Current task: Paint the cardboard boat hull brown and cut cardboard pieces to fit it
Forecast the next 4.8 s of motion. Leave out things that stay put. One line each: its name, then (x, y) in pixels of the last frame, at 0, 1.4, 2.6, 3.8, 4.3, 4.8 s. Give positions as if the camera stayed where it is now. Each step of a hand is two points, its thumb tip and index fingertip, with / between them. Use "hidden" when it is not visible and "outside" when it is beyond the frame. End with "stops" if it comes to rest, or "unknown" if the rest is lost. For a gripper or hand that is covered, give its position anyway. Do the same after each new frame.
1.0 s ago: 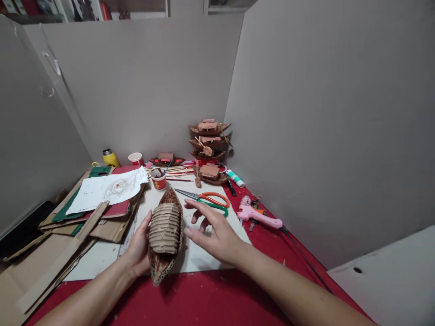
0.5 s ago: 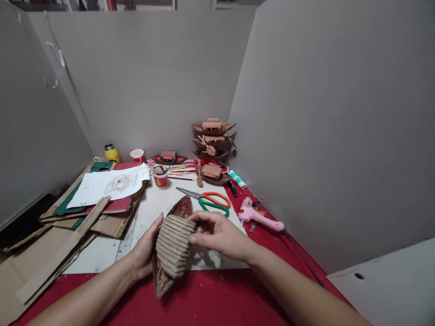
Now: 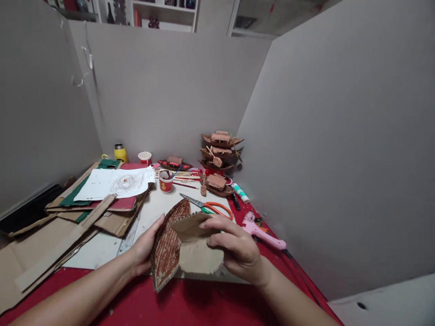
brown painted cardboard boat hull: (168, 245) (171, 263) stops
corrugated cardboard piece: (198, 244) (183, 231) (181, 229) (198, 213) (215, 206) (199, 233)
left hand: (169, 217)/(185, 224) (165, 219)/(167, 226) (163, 218)/(170, 213) (177, 199)/(177, 204) (181, 205)/(181, 184) (198, 220)/(206, 209)
right hand: (215, 244)/(208, 249) (199, 228)/(192, 222) (206, 226)/(190, 221) (224, 202)/(213, 199) (213, 206)/(210, 203) (225, 208)/(207, 210)

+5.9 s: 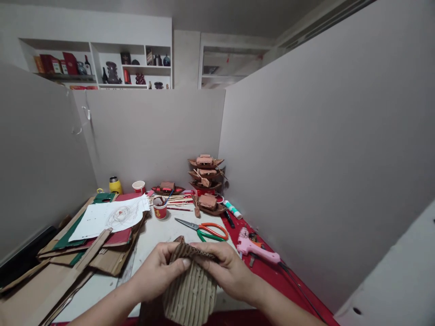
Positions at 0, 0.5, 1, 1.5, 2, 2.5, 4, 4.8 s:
corrugated cardboard piece: (190, 284) (191, 285) (191, 286) (190, 288) (191, 286) (192, 289) (193, 301) (190, 265)
left hand: (193, 262)/(199, 262) (193, 265)/(202, 265) (193, 262)/(200, 269) (191, 260)/(192, 272) (186, 256)/(194, 259) (182, 264)/(199, 251) (182, 270)/(200, 254) (185, 255)/(191, 245)
right hand: (193, 257)/(178, 250) (198, 258)/(183, 247) (201, 264)/(181, 254) (198, 262)/(183, 253) (195, 255)/(184, 241) (196, 265)/(192, 270) (200, 263)/(186, 265) (195, 257)/(194, 268)

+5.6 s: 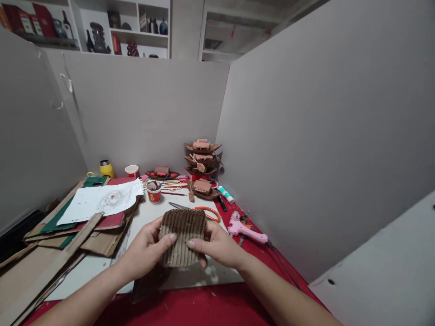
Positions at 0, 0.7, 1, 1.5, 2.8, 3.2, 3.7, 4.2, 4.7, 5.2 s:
brown painted cardboard boat hull: (148, 281) (148, 281) (148, 281) (148, 281) (148, 281) (148, 281) (148, 281) (148, 281) (162, 263) (187, 274)
corrugated cardboard piece: (182, 238) (184, 238) (188, 247) (187, 240) (191, 246) (186, 233) (184, 250) (174, 234) (199, 227) (201, 234)
left hand: (179, 237)/(183, 223) (181, 237)/(180, 237) (185, 243)/(179, 249) (184, 240)/(182, 247) (185, 238)/(182, 247) (182, 238)/(179, 246) (184, 238)/(185, 247) (172, 235)/(175, 226) (161, 243)/(162, 229) (159, 250)/(154, 237)
right hand: (188, 244)/(182, 237) (186, 242)/(179, 235) (185, 246)/(176, 242) (183, 250)/(178, 245) (183, 249)/(177, 240) (191, 228)/(187, 217) (196, 240)/(186, 222) (184, 252)/(175, 223) (205, 232)/(200, 229) (202, 245)/(200, 247)

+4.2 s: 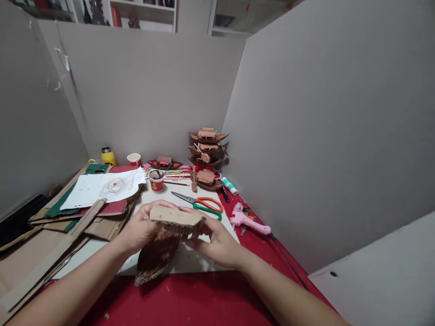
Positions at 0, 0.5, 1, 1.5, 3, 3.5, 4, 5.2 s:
brown painted cardboard boat hull: (158, 254) (164, 250) (189, 260) (189, 260) (189, 260) (189, 260) (189, 260) (185, 247)
corrugated cardboard piece: (177, 223) (203, 216) (204, 223) (187, 237) (194, 236) (191, 241) (194, 240) (189, 241)
left hand: (176, 224)/(179, 215) (162, 230)/(164, 217) (161, 237)/(156, 224) (171, 211)/(177, 204) (182, 228)/(191, 215) (175, 232)/(181, 224) (179, 231)/(188, 223) (172, 239)/(183, 231)
right hand: (186, 240)/(178, 212) (208, 221)/(203, 218) (204, 234)/(203, 235) (202, 247)/(200, 249) (204, 243)/(202, 244) (206, 251)/(198, 246) (207, 251)/(204, 247) (191, 255)/(185, 222)

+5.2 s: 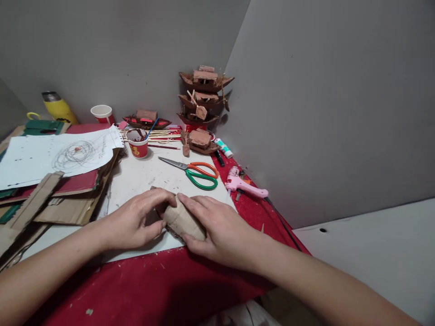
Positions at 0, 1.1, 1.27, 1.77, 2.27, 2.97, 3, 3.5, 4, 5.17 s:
brown painted cardboard boat hull: (181, 232) (176, 231) (176, 230) (170, 213) (168, 212) (180, 224) (179, 223) (177, 223) (188, 243) (188, 243)
corrugated cardboard piece: (184, 220) (183, 221) (184, 216) (185, 224) (188, 221) (199, 232) (200, 235) (199, 236) (198, 218) (129, 189)
left hand: (162, 221)/(176, 210) (162, 220)/(177, 203) (162, 220)/(177, 202) (169, 210)/(172, 186) (174, 225)/(176, 198) (161, 233)/(168, 206) (159, 224)/(166, 204) (173, 219)/(179, 226) (171, 224)/(177, 227) (139, 202)/(128, 197)
right hand: (187, 235)/(177, 196) (191, 235)/(174, 201) (192, 232)/(174, 202) (185, 241)/(172, 208) (191, 245)/(179, 207) (211, 225)/(219, 231) (211, 225)/(218, 230) (211, 222)/(211, 225) (213, 217)/(208, 219) unknown

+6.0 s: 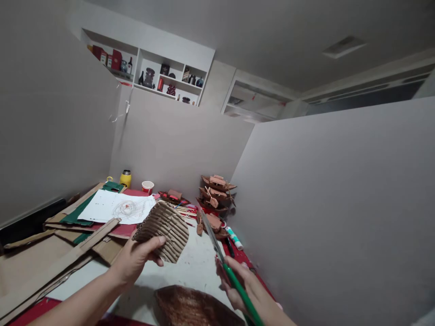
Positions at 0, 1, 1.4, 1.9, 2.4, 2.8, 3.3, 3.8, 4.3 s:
corrugated cardboard piece: (164, 232) (168, 245) (169, 249) (172, 259) (174, 268) (174, 272) (171, 274) (171, 285) (167, 291)
scissors with green and orange handles: (224, 263) (218, 279) (218, 287) (219, 288) (226, 287) (220, 291) (222, 300) (219, 301) (216, 305)
left hand: (166, 237)/(167, 240) (169, 250)/(165, 261) (169, 252)/(166, 262) (175, 264)/(174, 275) (175, 278)/(177, 290) (174, 277)/(176, 289) (170, 260)/(177, 252) (175, 277)/(183, 267) (172, 253)/(175, 252)
right hand: (219, 290)/(217, 279) (215, 308)/(213, 299) (214, 309)/(226, 314) (212, 308)/(221, 313) (226, 322)/(218, 281) outside/(212, 316) (216, 325)/(217, 321) outside/(216, 323) outside

